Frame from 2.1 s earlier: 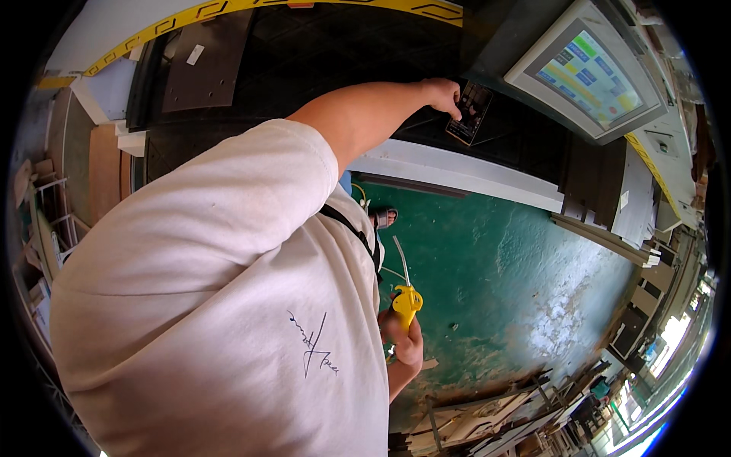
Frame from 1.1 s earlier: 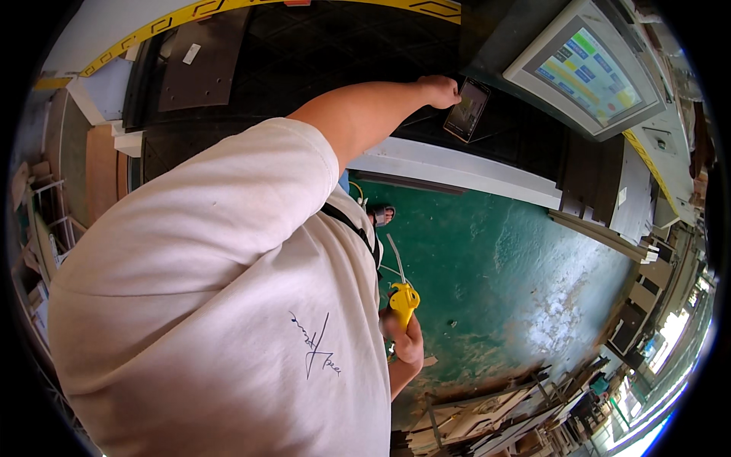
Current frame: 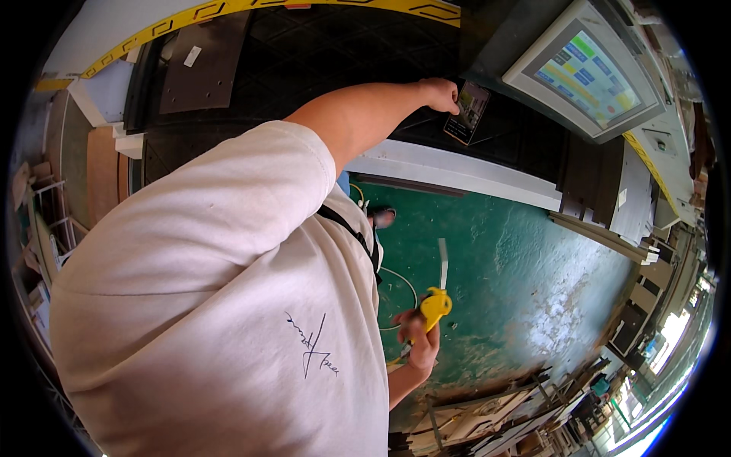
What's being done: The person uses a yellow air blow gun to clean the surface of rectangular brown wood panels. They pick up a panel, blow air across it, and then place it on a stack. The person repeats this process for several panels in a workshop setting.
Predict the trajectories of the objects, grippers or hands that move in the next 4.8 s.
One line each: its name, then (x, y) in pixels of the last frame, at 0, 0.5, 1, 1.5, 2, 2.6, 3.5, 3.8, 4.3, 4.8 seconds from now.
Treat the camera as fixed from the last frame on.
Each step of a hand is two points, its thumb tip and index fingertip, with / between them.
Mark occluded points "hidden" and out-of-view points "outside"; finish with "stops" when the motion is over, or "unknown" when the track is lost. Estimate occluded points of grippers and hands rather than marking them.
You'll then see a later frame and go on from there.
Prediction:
yellow air blow gun: (434, 306) (417, 304) (407, 253) (382, 150) (367, 142) (331, 127) (330, 156) (324, 151) (324, 156) (323, 160)
brown wood panel with holes and white label: (202, 63) (202, 63) (202, 63) (206, 65) (239, 85) (233, 90) hidden hidden (229, 92) hidden
left hand: (457, 115)/(451, 100) (461, 109)/(450, 101) (268, 65)/(260, 53) (238, 97)/(225, 68) (219, 139)/(218, 103) (254, 139)/(227, 110) unknown
right hand: (416, 318)/(422, 296) (400, 321)/(402, 299) (396, 271)/(393, 262) (383, 159)/(364, 150) (362, 158)/(375, 145) (336, 149)/(351, 129) (333, 176)/(348, 157) (333, 174)/(342, 162) (335, 178)/(341, 167) (336, 180)/(340, 172)

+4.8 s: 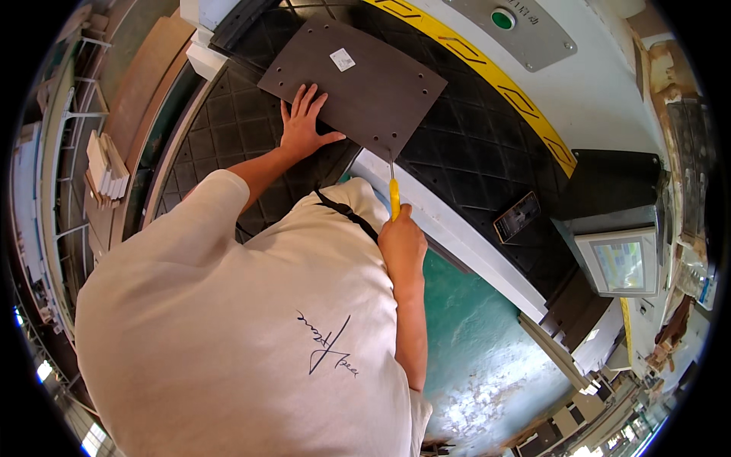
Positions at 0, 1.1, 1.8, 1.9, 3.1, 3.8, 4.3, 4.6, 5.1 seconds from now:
yellow air blow gun: (394, 194) (395, 191) (432, 130) (392, 96) (428, 191) (479, 129) (461, 198) (443, 293) (404, 371)
brown wood panel with holes and white label: hidden hidden (351, 85) (356, 80) (389, 41) (383, 38) (385, 40) stops
right hand: (397, 218)/(403, 212) (396, 213)/(402, 208) (417, 146)/(427, 143) (388, 123)/(400, 116) (402, 244)/(393, 198) (415, 172)/(435, 120) (430, 226)/(432, 200) (418, 304)/(420, 296) (389, 383)/(396, 373)

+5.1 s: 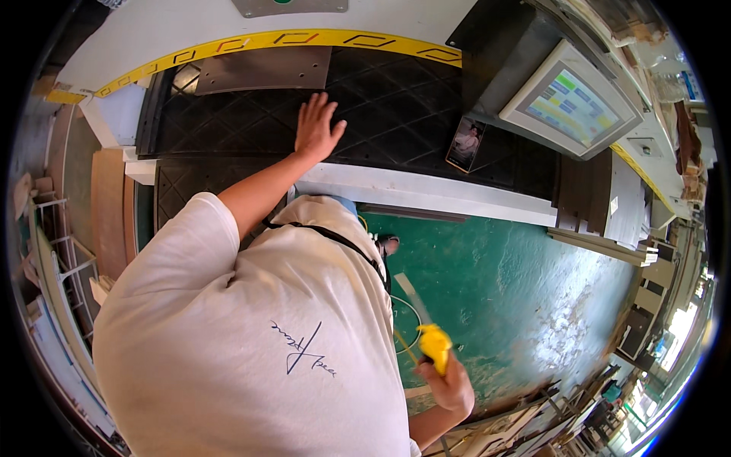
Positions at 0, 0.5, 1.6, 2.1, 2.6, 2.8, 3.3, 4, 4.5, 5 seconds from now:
yellow air blow gun: (434, 344) (461, 340) (426, 327) (453, 330) (447, 326) (461, 324) (436, 324) (440, 322) (462, 318) (455, 319)
left hand: (342, 121)/(334, 101) (439, 131)/(436, 122) (457, 135)/(450, 132) (455, 134)/(451, 134) (455, 132)/(451, 132) (454, 133)/(451, 134) (455, 134)/(452, 135) (455, 134)/(451, 133) stops
right hand: (424, 363)/(429, 350) (445, 351)/(453, 332) (420, 340)/(421, 337) (434, 341)/(433, 326) (435, 333)/(438, 320) (441, 329)/(444, 318) (419, 335)/(418, 323) (424, 332)/(422, 321) (436, 324)/(439, 313) (433, 326)/(435, 315)

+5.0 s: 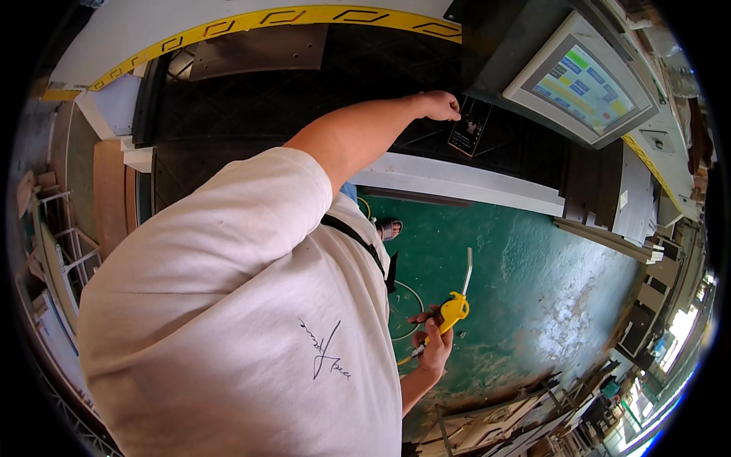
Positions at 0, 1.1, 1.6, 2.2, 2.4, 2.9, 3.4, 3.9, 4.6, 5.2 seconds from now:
yellow air blow gun: (453, 311) (424, 318) (414, 313) (410, 286) (410, 243) (394, 168) (379, 113) (260, 144) (356, 88) (331, 183)
brown wood panel with holes and white label: (259, 50) (259, 50) (259, 50) (259, 50) (261, 50) (266, 61) (292, 121) (299, 121) (295, 121) (295, 124)
left hand: (458, 119)/(453, 111) (460, 129)/(453, 114) (464, 125)/(454, 114) (321, 79)/(321, 70) (272, 73)/(258, 52) (282, 99)/(266, 73) (266, 147)/(257, 126) (222, 133)/(214, 121) (227, 143)/(221, 130) (225, 148)/(215, 134)
right hand: (430, 317)/(433, 306) (407, 331)/(405, 318) (400, 327)/(398, 315) (405, 299)/(404, 289) (400, 262)/(402, 253) (406, 180)/(373, 164) (382, 122)/(375, 143) (265, 154)/(278, 166) (351, 99)/(365, 109) (336, 208)/(341, 209)

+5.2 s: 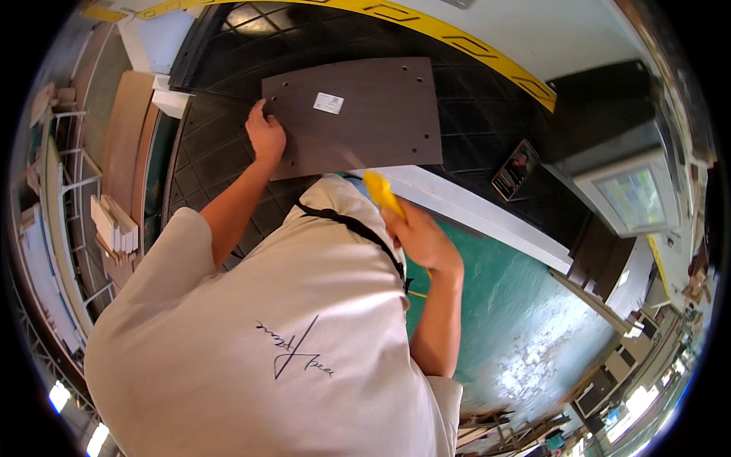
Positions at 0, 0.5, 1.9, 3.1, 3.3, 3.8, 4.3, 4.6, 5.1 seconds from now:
yellow air blow gun: (380, 191) (390, 182) (484, 372) (483, 374) (459, 376) (373, 375) (253, 351) (194, 251) (218, 213)
brown wood panel with holes and white label: (352, 115) (351, 110) (501, 302) (626, 269) (628, 259) stops
left hand: (270, 115)/(263, 98) (280, 149)/(267, 132) (460, 287)/(456, 259) (617, 253)/(610, 234) (590, 251)/(582, 237) (325, 382)/(322, 382) (270, 326)/(269, 325) (228, 221)/(218, 221) (239, 213)/(220, 210)
right hand: (380, 218)/(380, 217) (376, 184)/(379, 181) (466, 345)/(465, 344) (470, 357)/(468, 359) (484, 346)/(478, 349) (480, 295)/(477, 295) (414, 280)/(415, 278) (429, 278)/(431, 276) (480, 333)/(481, 327)

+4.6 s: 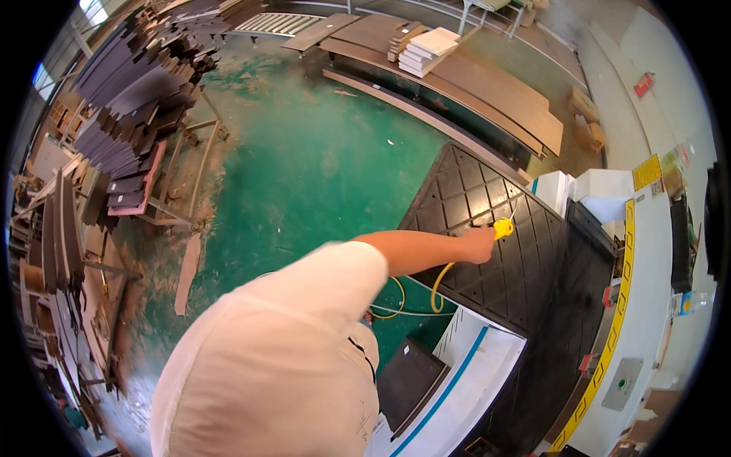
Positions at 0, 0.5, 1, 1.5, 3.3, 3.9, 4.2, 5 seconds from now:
yellow air blow gun: (501, 228) (516, 261) (513, 301) (513, 301) hidden hidden hidden hidden
left hand: (488, 249)/(486, 234) (484, 255)/(492, 238) outside outside outside outside outside outside
right hand: (385, 407)/(381, 406) (285, 433)/(287, 431) outside outside outside outside outside outside

